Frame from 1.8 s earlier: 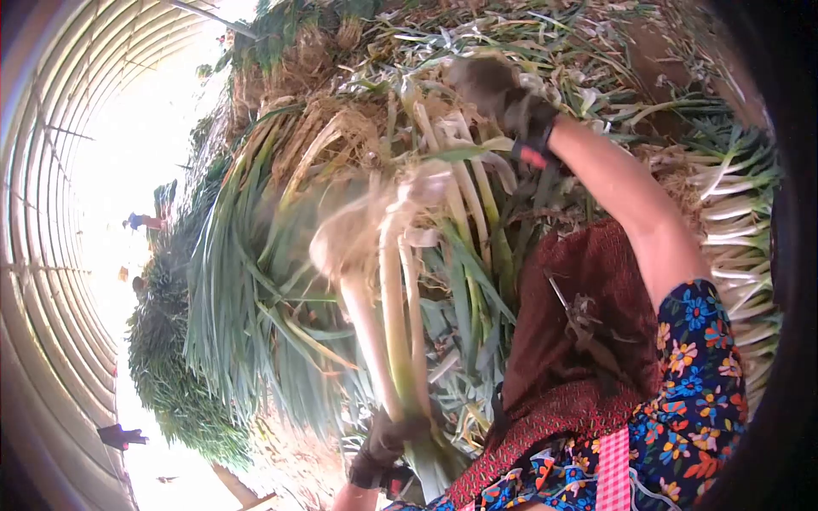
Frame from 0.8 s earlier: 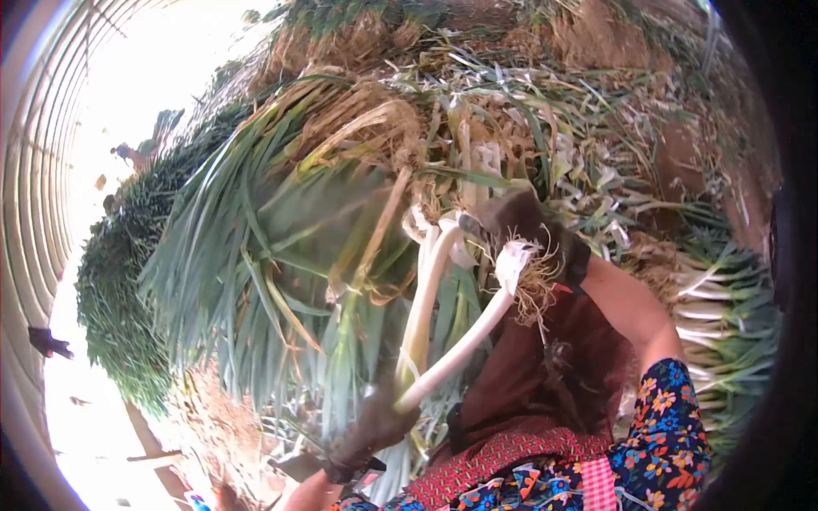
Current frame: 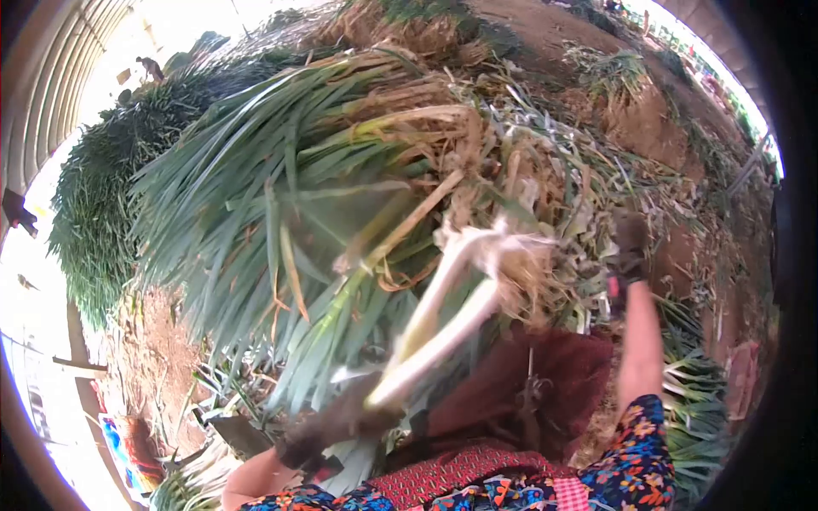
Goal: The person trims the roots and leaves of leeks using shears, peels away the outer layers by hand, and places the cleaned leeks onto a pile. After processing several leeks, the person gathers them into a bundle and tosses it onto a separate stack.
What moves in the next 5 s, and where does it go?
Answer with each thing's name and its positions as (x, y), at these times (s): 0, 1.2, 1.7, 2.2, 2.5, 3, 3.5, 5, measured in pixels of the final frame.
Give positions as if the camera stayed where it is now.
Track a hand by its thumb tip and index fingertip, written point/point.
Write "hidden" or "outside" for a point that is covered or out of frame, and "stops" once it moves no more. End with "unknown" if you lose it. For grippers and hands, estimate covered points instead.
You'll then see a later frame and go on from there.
bunch of leeks: (399, 364) (346, 365) (413, 374) (448, 356) (499, 381) (523, 362) (581, 363) (663, 503)
left hand: (399, 419)/(402, 382) (349, 417)/(357, 390) (411, 428)/(411, 402) (438, 384)/(431, 356) (471, 402)/(474, 379) (492, 383)/(494, 357) (542, 399)/(551, 396) (578, 320)/(594, 290)
right hand: (609, 228)/(621, 222) (545, 178)/(555, 164) (527, 279)/(522, 254) (623, 298)/(646, 255) (604, 291)/(607, 280) (646, 325)/(666, 288) (576, 350)/(567, 347) (668, 495)/(666, 503)

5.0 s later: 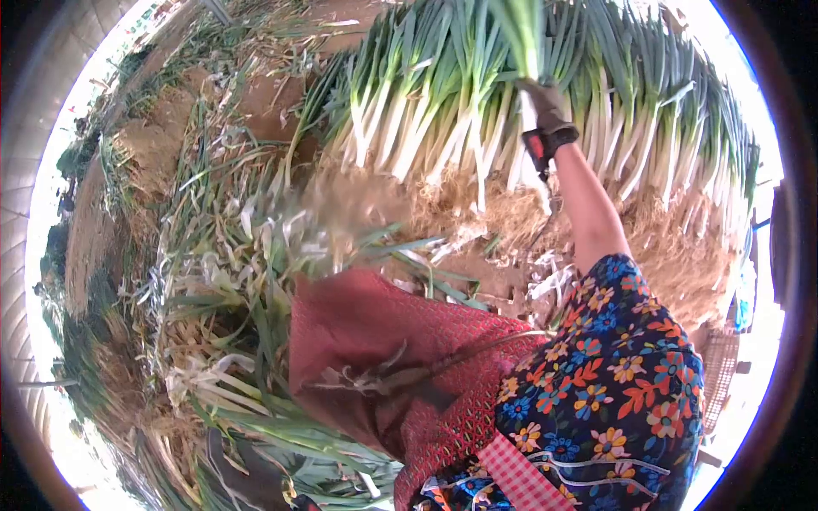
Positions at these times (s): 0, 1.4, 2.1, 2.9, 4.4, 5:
bunch of leeks: (261, 424) (261, 424) (261, 424) (267, 428) (250, 436) (236, 427)
left hand: (237, 445)/(210, 435) (281, 445)/(280, 443) (258, 460)/(250, 456) (257, 440)/(257, 441) (265, 469)/(259, 457) (240, 455)/(238, 443)
right hand: (518, 78)/(531, 72) (469, 140)/(465, 136) (342, 231)/(327, 222) (252, 394)/(245, 381) (232, 424)/(231, 422) (199, 392)/(208, 397)

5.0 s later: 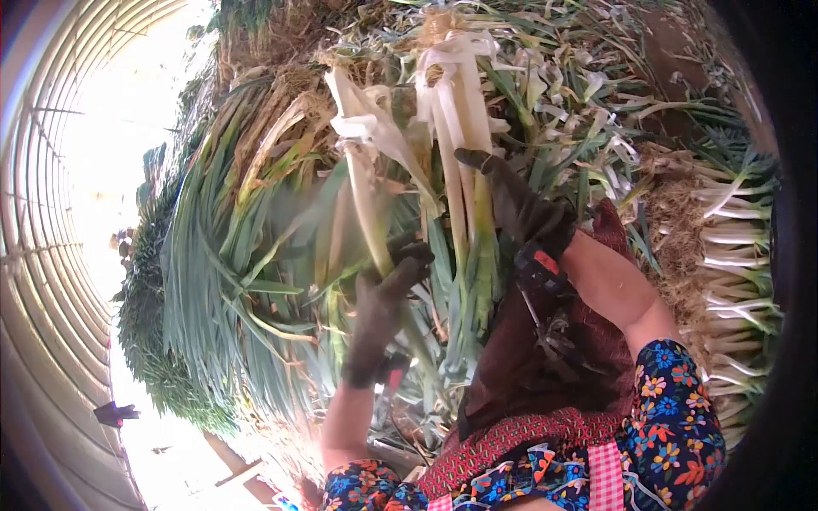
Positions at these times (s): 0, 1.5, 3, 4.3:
bunch of leeks: (450, 236) (316, 385) (400, 395) (411, 388)
left hand: (411, 266)/(413, 240) (339, 451)/(340, 378) (399, 466)/(418, 413) (403, 448)/(432, 412)
right hand: (464, 155)/(447, 162) (335, 267)/(328, 141) (564, 34)/(572, 34) (484, 282)/(468, 246)

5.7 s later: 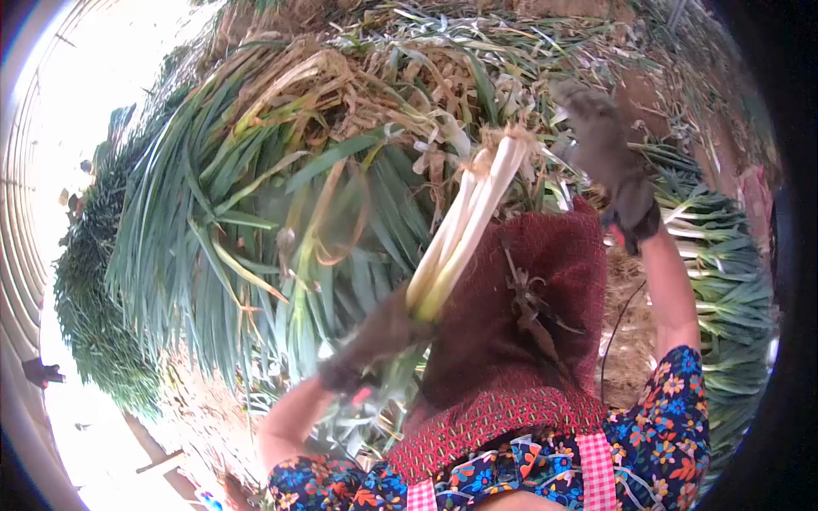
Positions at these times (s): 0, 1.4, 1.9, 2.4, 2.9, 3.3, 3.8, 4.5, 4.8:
bunch of leeks: (428, 294) (517, 278) (746, 219) hidden hidden hidden hidden hidden hidden
metal trimming tool: (527, 304) (527, 304) (527, 304) (527, 304) (533, 299) (517, 280) (430, 288) (574, 168) (576, 178)
handful of leek scraps: hidden hidden hidden hidden (442, 160) (442, 160) (442, 160) (439, 124) (448, 145)
left hand: (437, 327)/(429, 293) (492, 372)/(495, 322) (526, 268)/(517, 209) (434, 258)/(437, 250) (434, 305)/(432, 292) (478, 290)/(485, 268) (417, 262)/(429, 264) (474, 159)/(452, 127) (482, 194)/(480, 170)
right hand: (561, 128)/(552, 94) (503, 270)/(521, 269) (745, 212)/(758, 210) (712, 312)/(716, 314) (530, 329)/(531, 282) (508, 309)/(508, 257) (472, 358)/(468, 296) (566, 226)/(580, 174) (575, 219)/(583, 171)

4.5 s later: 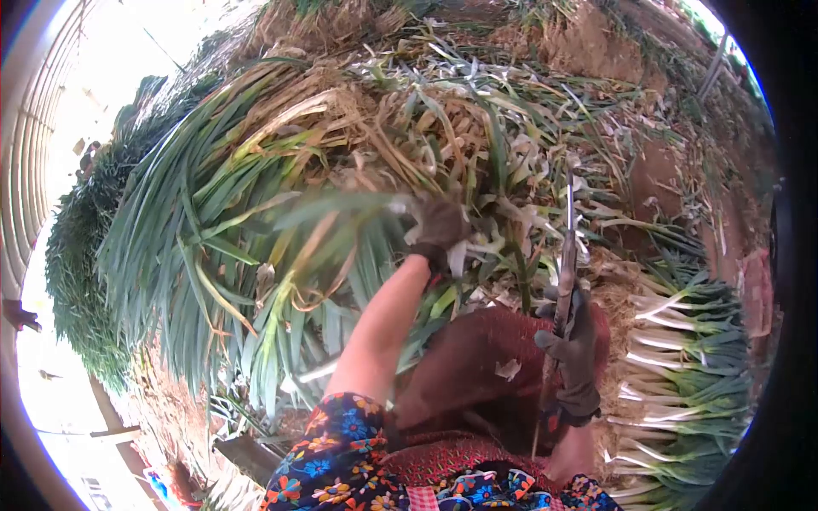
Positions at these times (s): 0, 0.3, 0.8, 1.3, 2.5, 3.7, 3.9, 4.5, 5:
metal trimming tool: (566, 266) (566, 274) (591, 279) (569, 266) (420, 338) (417, 339) (418, 337) (427, 260) (431, 222)
handful of leek scraps: (441, 185) (446, 208) (536, 124) hidden hidden hidden hidden hidden hidden
single leek: hidden hidden hidden hidden (375, 281) (379, 301) (378, 301) (382, 296) (385, 290)
left hand: (468, 231)/(453, 192) (470, 267)/(472, 243) (515, 40)/(514, 34) (265, 283)/(256, 269) (365, 289)/(370, 281) (388, 321)/(374, 304) (385, 320)/(381, 307) (382, 322)/(383, 309) (382, 321)/(386, 311)
right hand: (536, 338)/(569, 279) (549, 329)/(574, 275) (588, 325)/(600, 282) (559, 329)/(564, 292) (420, 398)/(431, 347) (417, 394)/(433, 337) (415, 391)/(435, 337) (424, 296)/(439, 264) (430, 252)/(444, 237)

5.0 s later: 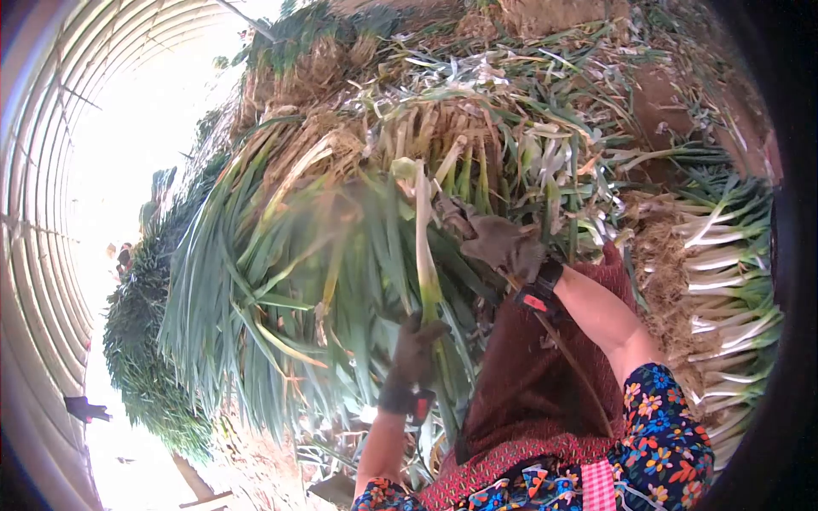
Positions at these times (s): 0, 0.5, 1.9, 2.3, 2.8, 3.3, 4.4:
metal trimming tool: (458, 221) (486, 187) (435, 256) (434, 251) (435, 261) (429, 251) (438, 225)
single leek: (429, 294) (431, 220) (453, 224) stops
single leek: hidden hidden (381, 225) (386, 227) (395, 262) (401, 287) (449, 216)
left hand: (438, 325)/(441, 316) (431, 245)/(426, 236) (394, 237)/(374, 238) (396, 239)/(385, 236) (410, 289)/(388, 281) (424, 313)/(396, 303) (373, 244)/(359, 241)
right hand: (462, 248)/(472, 231) (497, 222)/(484, 179) (454, 287)/(448, 252) (451, 282)/(442, 250) (452, 291)/(439, 251) (440, 270)/(435, 239) (456, 255)/(444, 217)

